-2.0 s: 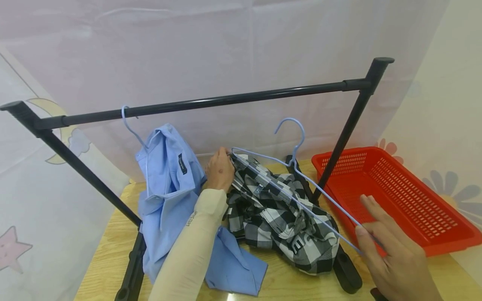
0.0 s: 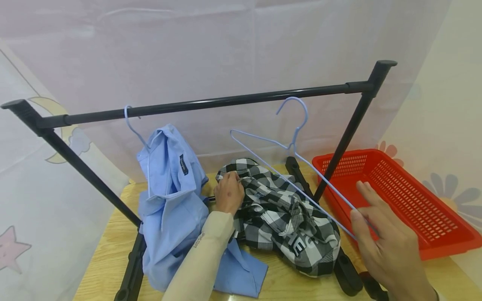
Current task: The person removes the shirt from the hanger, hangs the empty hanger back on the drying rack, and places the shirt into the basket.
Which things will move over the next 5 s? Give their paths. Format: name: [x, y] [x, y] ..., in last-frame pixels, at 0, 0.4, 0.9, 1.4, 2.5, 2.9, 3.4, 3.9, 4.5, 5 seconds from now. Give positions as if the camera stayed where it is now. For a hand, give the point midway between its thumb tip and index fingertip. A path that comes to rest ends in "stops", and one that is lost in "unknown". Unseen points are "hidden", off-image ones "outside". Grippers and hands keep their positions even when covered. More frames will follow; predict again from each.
light blue wire hanger: [291, 163] [291, 158] [290, 152] [289, 147] [285, 145] [282, 148] [280, 151] [279, 152] [280, 152] [279, 159]
right hand: [360, 218] [358, 211] [357, 204] [354, 198] [347, 190] [343, 192] [339, 194] [338, 195] stops

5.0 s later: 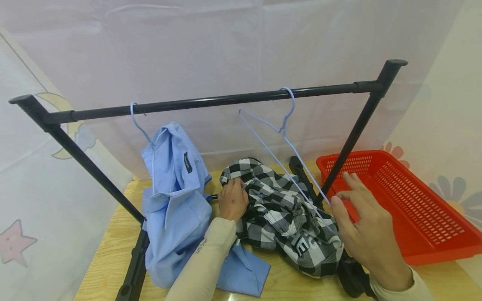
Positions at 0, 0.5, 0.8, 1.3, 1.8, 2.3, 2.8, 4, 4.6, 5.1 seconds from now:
black and white checkered shirt: [282, 217] [282, 217] [282, 217] [282, 217] [284, 217] [286, 217] [286, 217] [299, 219] [310, 220] [322, 218]
left hand: [248, 188] [249, 188] [251, 188] [254, 188] [259, 189] [262, 191] [263, 193] [263, 195] [266, 193] [265, 198]
right hand: [341, 200] [347, 196] [337, 197] [323, 210] [316, 214] [310, 219] [306, 222] [355, 205] [382, 201] [406, 193]

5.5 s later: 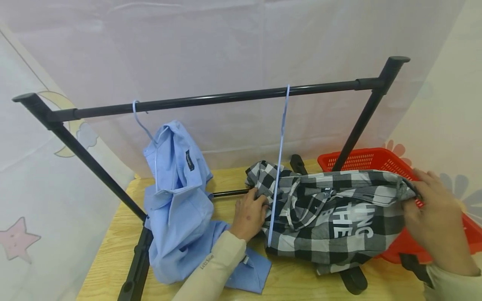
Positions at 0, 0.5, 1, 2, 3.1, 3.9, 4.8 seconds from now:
left hand: [272, 205] [281, 208] [295, 214] [301, 215] [304, 217] [302, 214] [279, 202]
right hand: [419, 189] [426, 190] [419, 205] [360, 207] [312, 222] [331, 214] [370, 206]

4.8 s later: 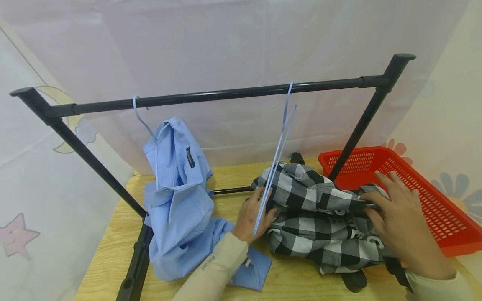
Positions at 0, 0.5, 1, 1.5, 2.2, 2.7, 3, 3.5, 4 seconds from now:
left hand: [279, 200] [276, 193] [277, 202] [278, 206] [284, 207] [287, 207] [289, 207] [293, 209] [297, 211]
right hand: [371, 205] [393, 204] [409, 202] [419, 196] [410, 214] [397, 209] [381, 205] [349, 204] [323, 208]

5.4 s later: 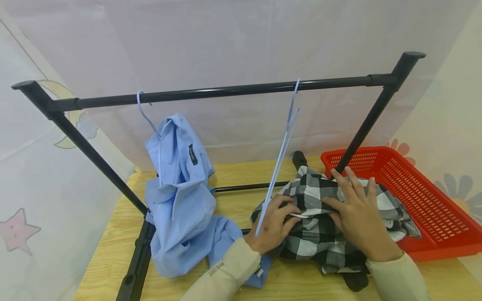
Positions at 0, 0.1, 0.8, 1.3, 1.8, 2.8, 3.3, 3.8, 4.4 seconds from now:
black and white checkered shirt: [335, 220] [335, 219] [338, 216] [343, 215] [345, 215] [347, 218] stops
left hand: [307, 217] [306, 217] [299, 216] [299, 214] [297, 218] [307, 220] [311, 220] [314, 222] [308, 216]
right hand: [333, 207] [336, 206] [371, 200] [391, 198] [402, 199] [365, 212] [330, 219] [340, 216] [358, 209]

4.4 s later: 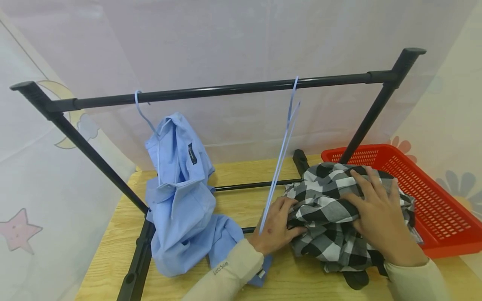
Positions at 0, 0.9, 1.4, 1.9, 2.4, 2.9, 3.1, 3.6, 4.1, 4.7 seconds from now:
black and white checkered shirt: [349, 215] [353, 214] [355, 215] [356, 216] [355, 216] [355, 216] [355, 216] [358, 214] stops
left hand: [308, 215] [310, 226] [319, 229] [323, 232] [326, 227] [331, 231] [331, 231] [332, 225] [333, 220] [340, 217]
right hand: [358, 207] [389, 203] [407, 202] [398, 211] [348, 222] [347, 221] [354, 220] [377, 209] [386, 214] [355, 222]

